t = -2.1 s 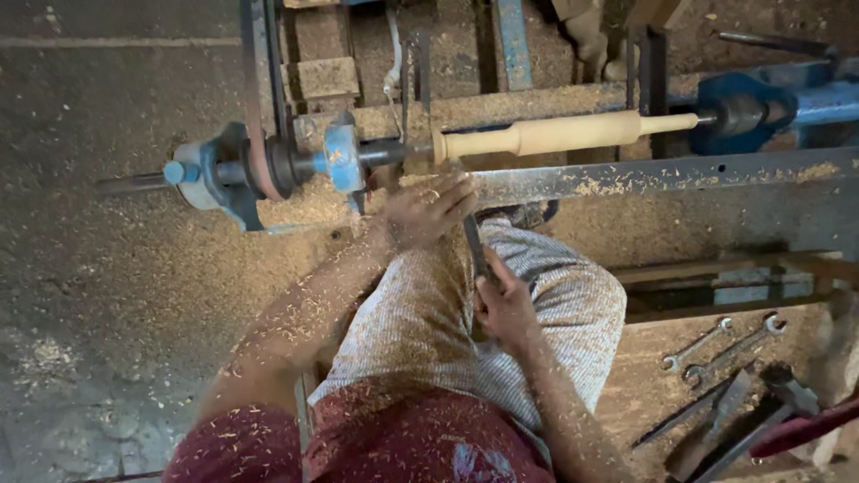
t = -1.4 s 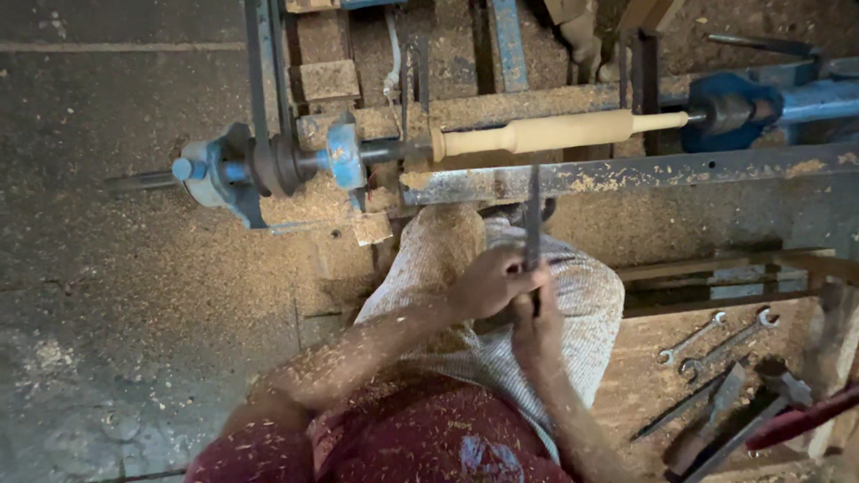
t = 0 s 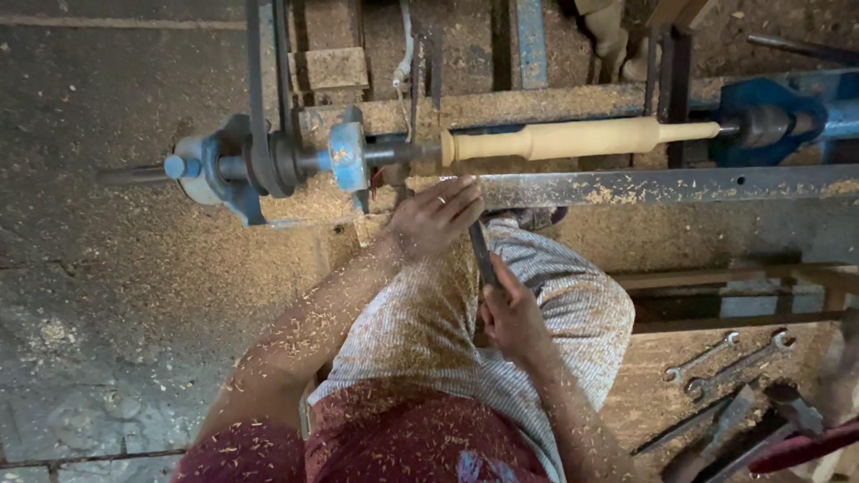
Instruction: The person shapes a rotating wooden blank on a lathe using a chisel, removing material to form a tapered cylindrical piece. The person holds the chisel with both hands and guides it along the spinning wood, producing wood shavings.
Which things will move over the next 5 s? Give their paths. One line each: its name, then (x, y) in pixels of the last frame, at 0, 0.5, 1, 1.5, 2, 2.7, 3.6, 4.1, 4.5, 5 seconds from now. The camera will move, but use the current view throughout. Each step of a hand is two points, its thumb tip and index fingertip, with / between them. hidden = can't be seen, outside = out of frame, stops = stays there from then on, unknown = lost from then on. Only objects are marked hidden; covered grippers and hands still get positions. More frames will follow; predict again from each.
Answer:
narrow dark turning gouge: (481, 250) (484, 253) (485, 252) (486, 252) (507, 244) (524, 221) (613, 265) (481, 260) (485, 250) (482, 252)
left hand: (476, 209)/(480, 199) (462, 215)/(479, 198) (464, 214)/(480, 198) (466, 213)/(481, 197) (469, 215)/(486, 191) (472, 229)/(493, 188) (576, 286)/(565, 283) (452, 221)/(487, 207) (459, 223)/(479, 199) (461, 218)/(479, 197)
right hand: (489, 289)/(489, 256) (490, 288)/(492, 249) (493, 287)/(496, 252) (492, 285)/(494, 250) (523, 273)/(514, 244) (555, 246)/(540, 224) (612, 328)/(648, 305) (484, 292)/(485, 271) (493, 282)/(496, 251) (488, 283)/(493, 251)

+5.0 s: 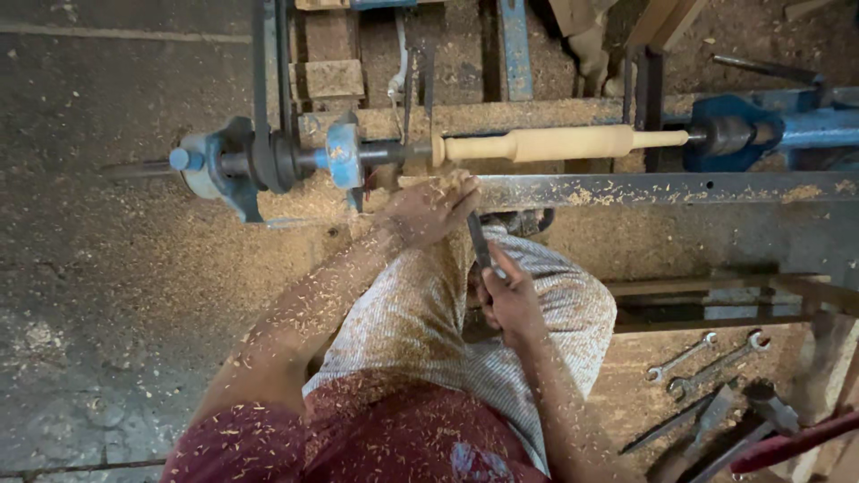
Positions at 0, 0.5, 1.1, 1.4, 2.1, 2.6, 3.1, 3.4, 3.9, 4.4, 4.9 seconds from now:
narrow dark turning gouge: (479, 244) (471, 240) (484, 245) (491, 242) (486, 247) (498, 240) (484, 239) (484, 242) (489, 241) (494, 242) (501, 237)
left hand: (458, 213)/(476, 192) (473, 197)/(484, 182) (472, 191)/(485, 185) (462, 209)/(480, 192) (470, 200)/(493, 192) (475, 200)/(487, 185) (478, 193)/(503, 179) (477, 196)/(501, 181) (477, 217)/(485, 183) (472, 215)/(481, 180) (475, 189)/(472, 190)
right hand: (486, 271)/(490, 242) (466, 264)/(475, 235) (488, 272)/(492, 241) (503, 262)/(503, 235) (489, 276)/(499, 246) (508, 266)/(507, 235) (478, 271)/(489, 243) (485, 273)/(493, 245) (492, 273)/(497, 243) (500, 268)/(503, 240) (514, 263)/(507, 229)

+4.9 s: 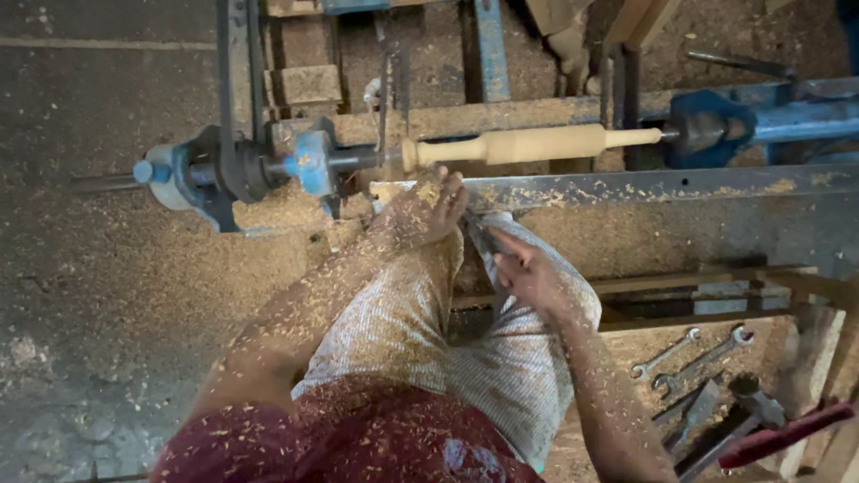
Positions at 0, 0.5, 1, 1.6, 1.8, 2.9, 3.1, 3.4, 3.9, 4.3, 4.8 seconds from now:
narrow dark turning gouge: (483, 239) (466, 246) (464, 248) (465, 248) (468, 246) (460, 249) (458, 251) (460, 248) (468, 248) (476, 249) (450, 253)
left hand: (454, 193)/(449, 194) (446, 205)/(480, 191) (452, 206)/(491, 187) (427, 184)/(467, 172) (413, 193)/(454, 171) (416, 192)/(455, 172) (444, 218)/(466, 194) (446, 221)/(463, 204) (442, 217)/(457, 205) (433, 217)/(452, 203) (439, 219)/(462, 200)
right hand: (498, 264)/(490, 232) (468, 277)/(477, 251) (456, 275)/(471, 248) (466, 281)/(474, 252) (469, 278)/(474, 249) (458, 281)/(467, 254) (454, 279)/(465, 252) (462, 282)/(468, 252) (481, 280)/(482, 252) (485, 276)/(481, 246) (451, 284)/(458, 257)

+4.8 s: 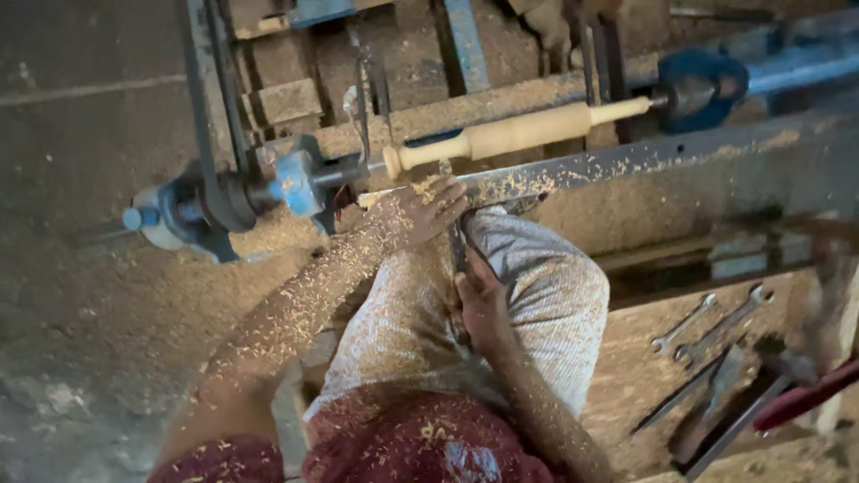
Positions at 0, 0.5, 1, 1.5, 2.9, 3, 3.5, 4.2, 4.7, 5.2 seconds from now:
narrow dark turning gouge: (456, 247) (448, 251) (448, 250) (448, 250) (450, 249) (452, 251) (447, 257) (454, 251) (461, 251) (480, 251)
right hand: (460, 278)/(465, 250) (436, 287)/(458, 254) (436, 282)/(455, 251) (438, 282)/(459, 252) (440, 280)/(459, 249) (440, 281)/(459, 249) (435, 286)/(454, 256) (446, 282)/(460, 251) (464, 286)/(472, 256) (489, 283)/(491, 251)

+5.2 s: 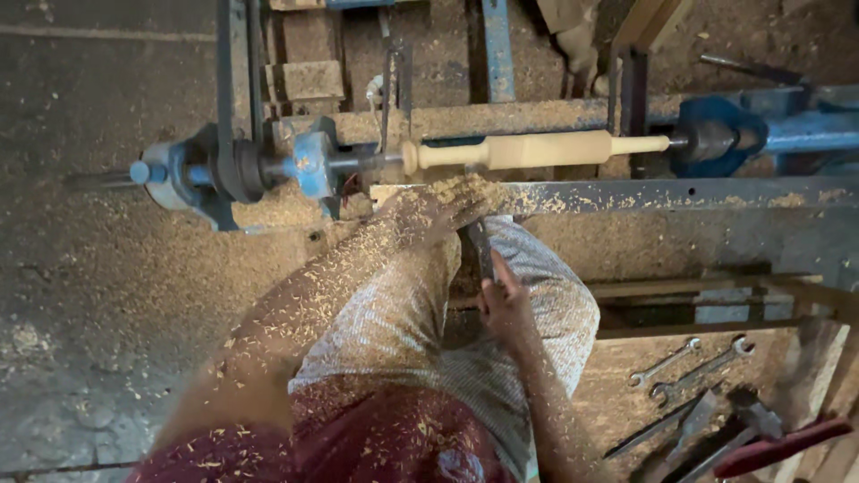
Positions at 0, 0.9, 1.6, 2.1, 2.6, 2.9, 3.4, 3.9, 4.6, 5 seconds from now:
narrow dark turning gouge: (482, 250) (470, 251) (471, 245) (464, 250) (461, 249) (473, 245) (465, 249) (461, 249) (472, 248) (472, 247)
left hand: (416, 194)/(455, 174) (411, 197)/(451, 176) (403, 197)/(445, 174) (398, 193)/(442, 172) (404, 193)/(444, 175) (401, 193)/(442, 176) (408, 190)/(447, 173) (412, 193)/(448, 176) (407, 191)/(441, 183) (393, 210)/(427, 191)
right hand: (486, 282)/(492, 251) (463, 282)/(479, 253) (485, 278)/(490, 247) (466, 284)/(473, 253) (453, 280)/(468, 247) (478, 280)/(485, 246) (468, 285)/(478, 255) (460, 283)/(469, 250) (482, 281)/(486, 251) (488, 279)/(488, 247)

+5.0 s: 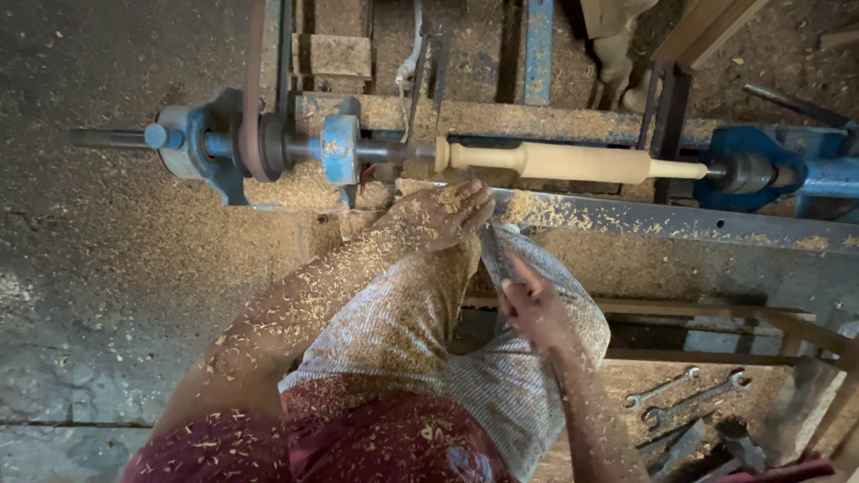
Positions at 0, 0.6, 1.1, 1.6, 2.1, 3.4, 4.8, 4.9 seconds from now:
narrow dark turning gouge: (494, 251) (576, 282) (520, 428) stops
long flat steel chisel: (664, 436) (664, 436) (664, 436) (644, 426) (577, 353) (607, 433) stops
wide chisel with wooden handle: (675, 455) (675, 455) (675, 455) (675, 455) (675, 455) (675, 455) (585, 260) (586, 261)
left hand: (417, 202)/(455, 188) (502, 219)/(516, 212) (628, 366)/(634, 360) (420, 251)/(416, 211) (526, 309)/(536, 267) (539, 222)/(541, 184) (542, 248)/(578, 227) (543, 246)/(579, 225)
right hand: (505, 286)/(507, 253) (569, 326)/(577, 299) (558, 417)/(566, 414) (592, 424)/(586, 422) (551, 388)/(542, 384) (615, 446)/(615, 449) (587, 306)/(585, 278) (587, 306)/(585, 278)

